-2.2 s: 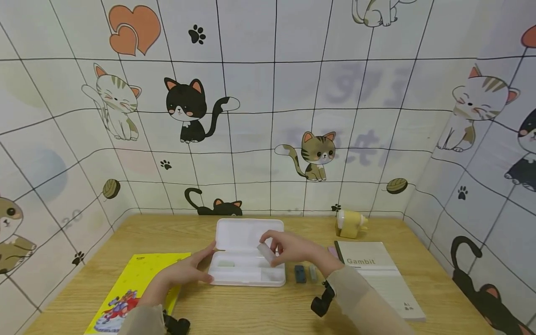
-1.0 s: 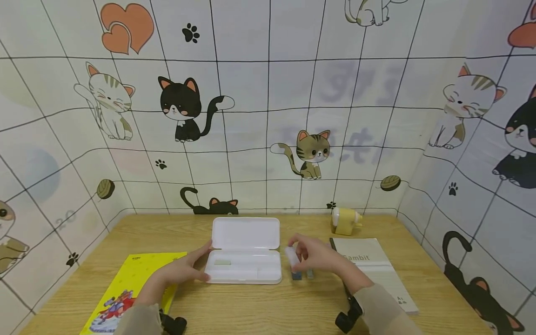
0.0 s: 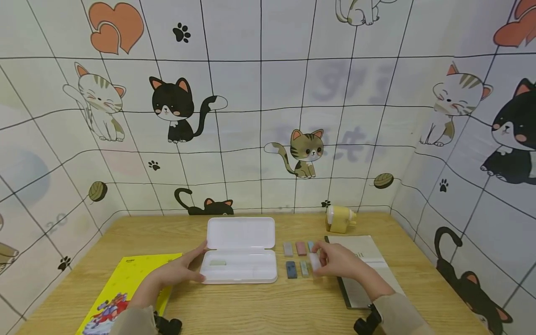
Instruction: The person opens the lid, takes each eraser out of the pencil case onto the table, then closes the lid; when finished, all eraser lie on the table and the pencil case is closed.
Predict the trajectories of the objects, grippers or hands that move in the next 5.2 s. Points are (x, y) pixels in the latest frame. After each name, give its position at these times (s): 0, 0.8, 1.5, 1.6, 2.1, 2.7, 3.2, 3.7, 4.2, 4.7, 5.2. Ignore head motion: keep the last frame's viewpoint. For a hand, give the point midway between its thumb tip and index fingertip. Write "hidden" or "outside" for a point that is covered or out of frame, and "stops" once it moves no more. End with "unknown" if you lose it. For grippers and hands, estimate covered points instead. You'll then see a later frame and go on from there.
pale green eraser: (218, 262) (218, 262) (218, 262) (218, 262) (218, 262) (218, 262) (218, 262) (218, 262) (218, 262) (217, 261) (223, 253)
right hand: (316, 264) (317, 268) (310, 259) (305, 256) (262, 250) (231, 253) (224, 259) (221, 260) (221, 262) (222, 261) (228, 254)

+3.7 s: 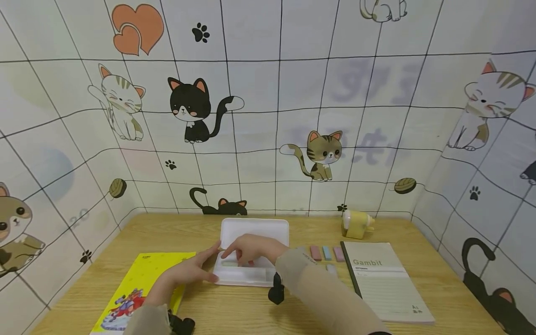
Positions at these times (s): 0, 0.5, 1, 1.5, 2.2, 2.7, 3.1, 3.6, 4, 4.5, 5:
pale green eraser: (230, 263) (230, 263) (230, 262) (237, 254) (252, 252) (275, 254) (302, 260) (326, 262) (342, 261) (346, 268) (345, 273)
right hand: (235, 261) (234, 263) (235, 263) (241, 255) (256, 252) (278, 256) (304, 260) (329, 263) (344, 262) (348, 270) (347, 275)

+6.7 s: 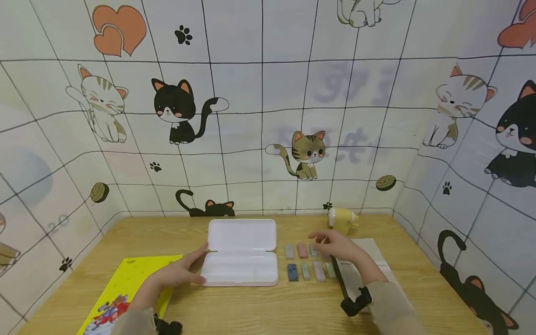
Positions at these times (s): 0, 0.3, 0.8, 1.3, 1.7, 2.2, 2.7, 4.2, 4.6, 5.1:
white plastic pencil case: (241, 252) (241, 252) (241, 252) (241, 252) (240, 252) (241, 254) (240, 264) stops
right hand: (313, 242) (291, 223) (276, 211) (265, 219) (265, 218) (265, 222) (263, 242) (264, 259) (264, 260) (264, 264)

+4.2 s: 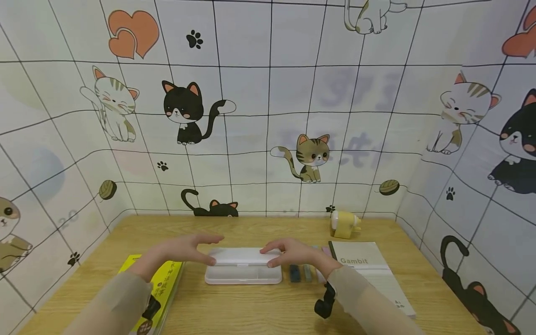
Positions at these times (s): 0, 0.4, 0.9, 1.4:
left hand: (222, 250) (228, 255) (229, 262) (229, 267)
right hand: (267, 259) (267, 261) (267, 264) (266, 270)

